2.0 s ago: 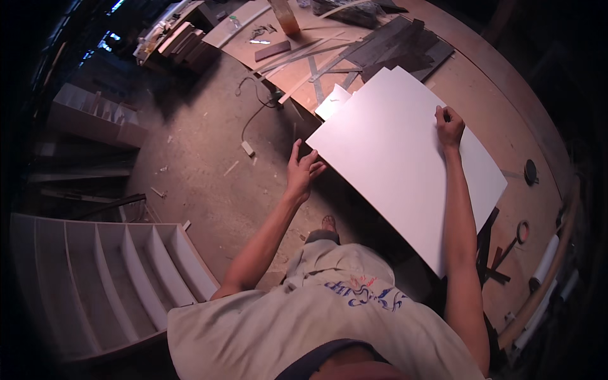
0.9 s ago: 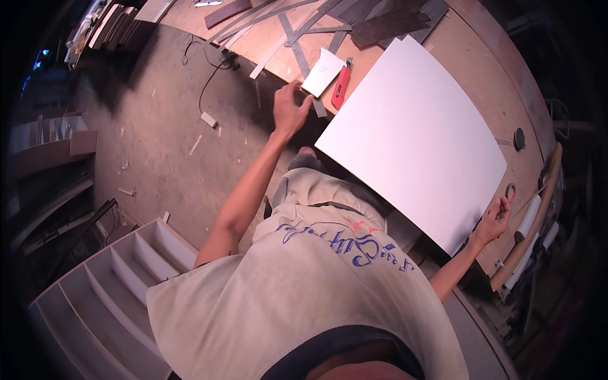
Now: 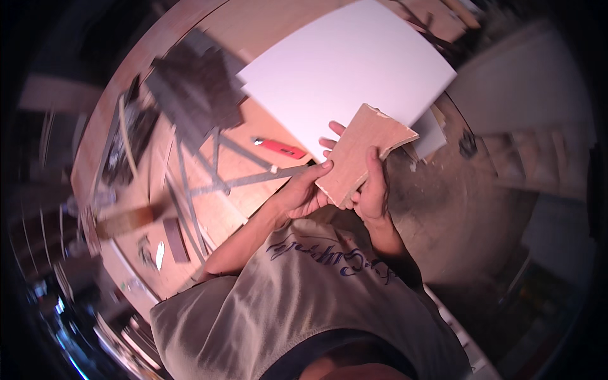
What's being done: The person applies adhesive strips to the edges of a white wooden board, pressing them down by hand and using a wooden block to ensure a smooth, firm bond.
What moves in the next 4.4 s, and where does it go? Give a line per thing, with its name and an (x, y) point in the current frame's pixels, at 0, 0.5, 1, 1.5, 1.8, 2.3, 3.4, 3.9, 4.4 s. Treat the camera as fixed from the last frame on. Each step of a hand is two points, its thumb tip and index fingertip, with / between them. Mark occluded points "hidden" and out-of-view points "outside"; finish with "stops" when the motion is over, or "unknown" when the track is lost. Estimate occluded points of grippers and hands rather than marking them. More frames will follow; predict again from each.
white wooden board: (347, 76) (342, 85) (342, 88) (341, 90) (328, 94) (338, 90) (353, 81) (372, 29) (348, 66)
white-faced wooden block: (363, 152) (368, 188) (430, 119) (446, 96) (428, 127) hidden (396, 140) (437, 71) (380, 24)
left hand: (327, 157)/(353, 166) (435, 60)/(437, 51) (445, 70)/(440, 66) (445, 70)/(441, 65) (446, 62)/(438, 60) (447, 61)/(456, 48) (276, 48)/(258, 59) outside/(218, 16) (291, 112)/(290, 134)
right hand: (378, 146)/(344, 125) (375, 178)/(372, 174) (439, 107)/(427, 113) (457, 85)/(445, 84) (438, 116)/(423, 120) (313, 243)/(318, 223) (391, 110)/(386, 123) (424, 42)/(411, 51) (358, 20)/(357, 27)

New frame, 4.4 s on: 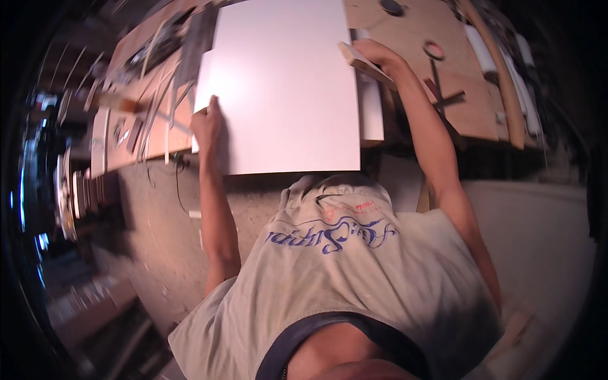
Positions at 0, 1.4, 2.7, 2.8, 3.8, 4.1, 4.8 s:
white wooden board: (283, 85) (291, 105) stops
white-faced wooden block: (364, 65) (266, 94) stops
edge banding strip: (168, 128) (156, 137) hidden hidden (295, 155) (307, 152) (301, 152)
left hand: (215, 98)/(214, 113) (156, 155)/(158, 155) (167, 142)/(172, 144) (170, 142)/(178, 142) (230, 156)/(223, 155) (226, 157)/(219, 156) (225, 157)/(219, 157)
right hand: (347, 51)/(347, 58) (170, 118)/(167, 106) unknown

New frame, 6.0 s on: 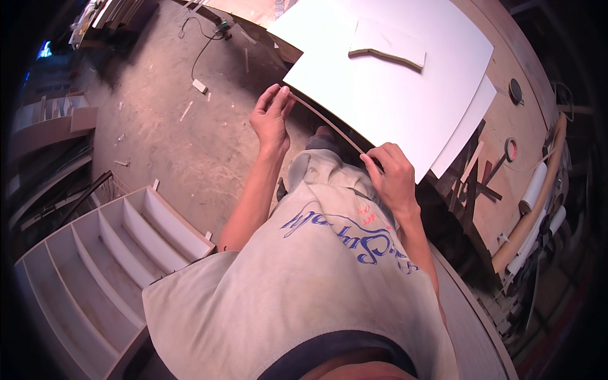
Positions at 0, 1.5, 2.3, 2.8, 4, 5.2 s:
edge banding strip: (328, 123) (340, 125) (346, 133) (340, 128) (353, 137) (360, 139)
left hand: (284, 89)/(281, 85) (289, 84)/(280, 80) (284, 82)/(282, 82) (285, 79)/(281, 79) (340, 126)/(338, 126) (380, 155)/(375, 155)
right hand: (367, 158)/(373, 156) (365, 153)/(369, 151) (361, 148)/(363, 143) (359, 146)/(360, 141) (359, 147)/(361, 141) (383, 118)/(383, 125)

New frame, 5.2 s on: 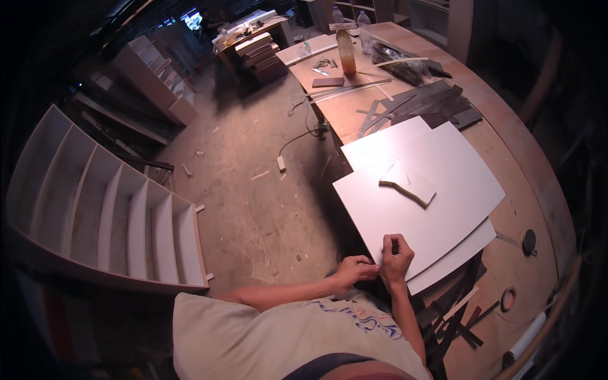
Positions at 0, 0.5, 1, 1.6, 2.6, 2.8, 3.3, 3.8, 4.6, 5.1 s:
white wooden board: (420, 195) (420, 195) (420, 195) (420, 195) (420, 195) (420, 195) (421, 215) (418, 211) (413, 204) (417, 210)
white-faced wooden block: (409, 183) (409, 183) (409, 183) (428, 157) (346, 114) (332, 197) (327, 209) (356, 273) (359, 287) (291, 262)
left hand: (377, 267)/(374, 267) (384, 278)/(383, 282) (312, 244)/(320, 247) (267, 197)/(274, 201) (344, 93)/(365, 85) (392, 116)/(408, 115) (401, 300)/(406, 304) (401, 299)/(404, 301) (409, 302)/(410, 301) (411, 304)/(413, 301)
right hand: (388, 236)/(387, 243) (391, 234)/(388, 240) (391, 186)/(397, 175) (421, 163)/(431, 139) (345, 109)/(369, 116) (333, 196)/(361, 203) (334, 216)/(342, 222) (367, 286)/(369, 283) (375, 306)/(374, 295) (309, 200)/(310, 202)

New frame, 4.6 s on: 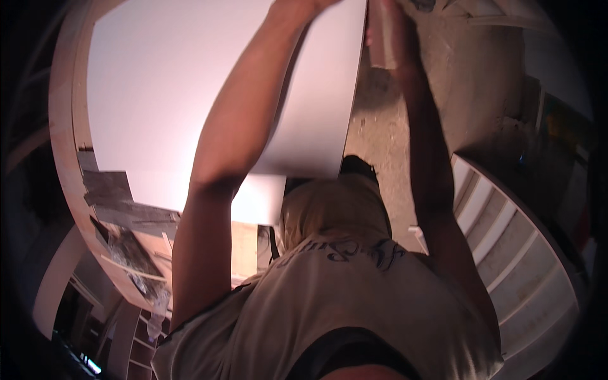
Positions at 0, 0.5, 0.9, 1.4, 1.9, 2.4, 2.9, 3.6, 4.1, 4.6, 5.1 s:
white wooden board: (223, 85) (222, 75) (209, 66) (212, 75) (212, 75) (221, 64) (177, 32) (222, 72) stops
white-faced wooden block: (382, 33) (426, 125) (440, 177) (432, 85) (411, 51) (366, 87) outside hidden (222, 65) (216, 90) (211, 118)
grey edge banding strip: hidden hidden hidden hidden hidden hidden hidden (211, 308) (211, 272) (214, 266) (223, 299)
left hand: outside outside outside (329, 182)/(281, 181) (393, 196)/(330, 162) (102, 95)/(98, 110) (75, 170)/(90, 173) (221, 244)/(219, 261) (257, 265)/(267, 271) (261, 284)/(263, 283) (262, 306)/(265, 305)
right hand: outside/(371, 9) (356, 181)/(352, 177) (454, 160)/(435, 154) (435, 67)/(414, 62) (413, 27)/(383, 26) (369, 51)/(332, 55) outside unknown

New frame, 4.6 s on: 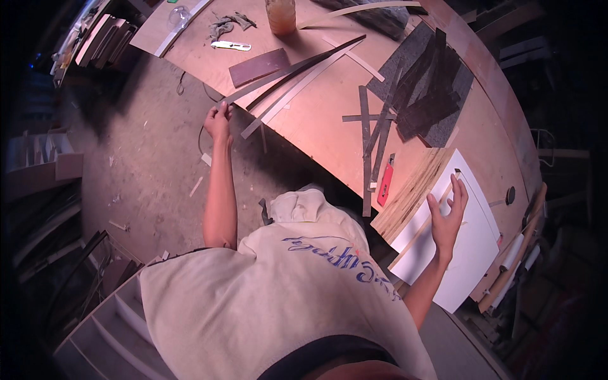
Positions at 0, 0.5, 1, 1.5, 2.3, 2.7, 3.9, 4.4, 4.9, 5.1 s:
grey edge banding strip: (290, 69) (289, 76) (280, 88) (340, 59) (457, 260) (413, 283) (485, 329) (420, 313) (406, 301) (407, 300)
left hand: (225, 103)/(220, 104) (230, 111)/(225, 113) (223, 142)/(219, 144) (245, 138)/(248, 137) (437, 277)/(439, 261) (202, 258)/(195, 258) (388, 291)/(389, 288) (407, 296)/(408, 273) (376, 261)/(372, 247) (375, 263)/(369, 256)
right hand: (430, 195)/(453, 175) (322, 74)/(319, 77) (339, 52)/(332, 51) (401, 62)/(344, 42) (438, 284)/(433, 282) (409, 305)/(406, 304) (496, 317)/(494, 307) (415, 306)/(407, 310) (414, 306)/(415, 301) (415, 304)/(418, 300)

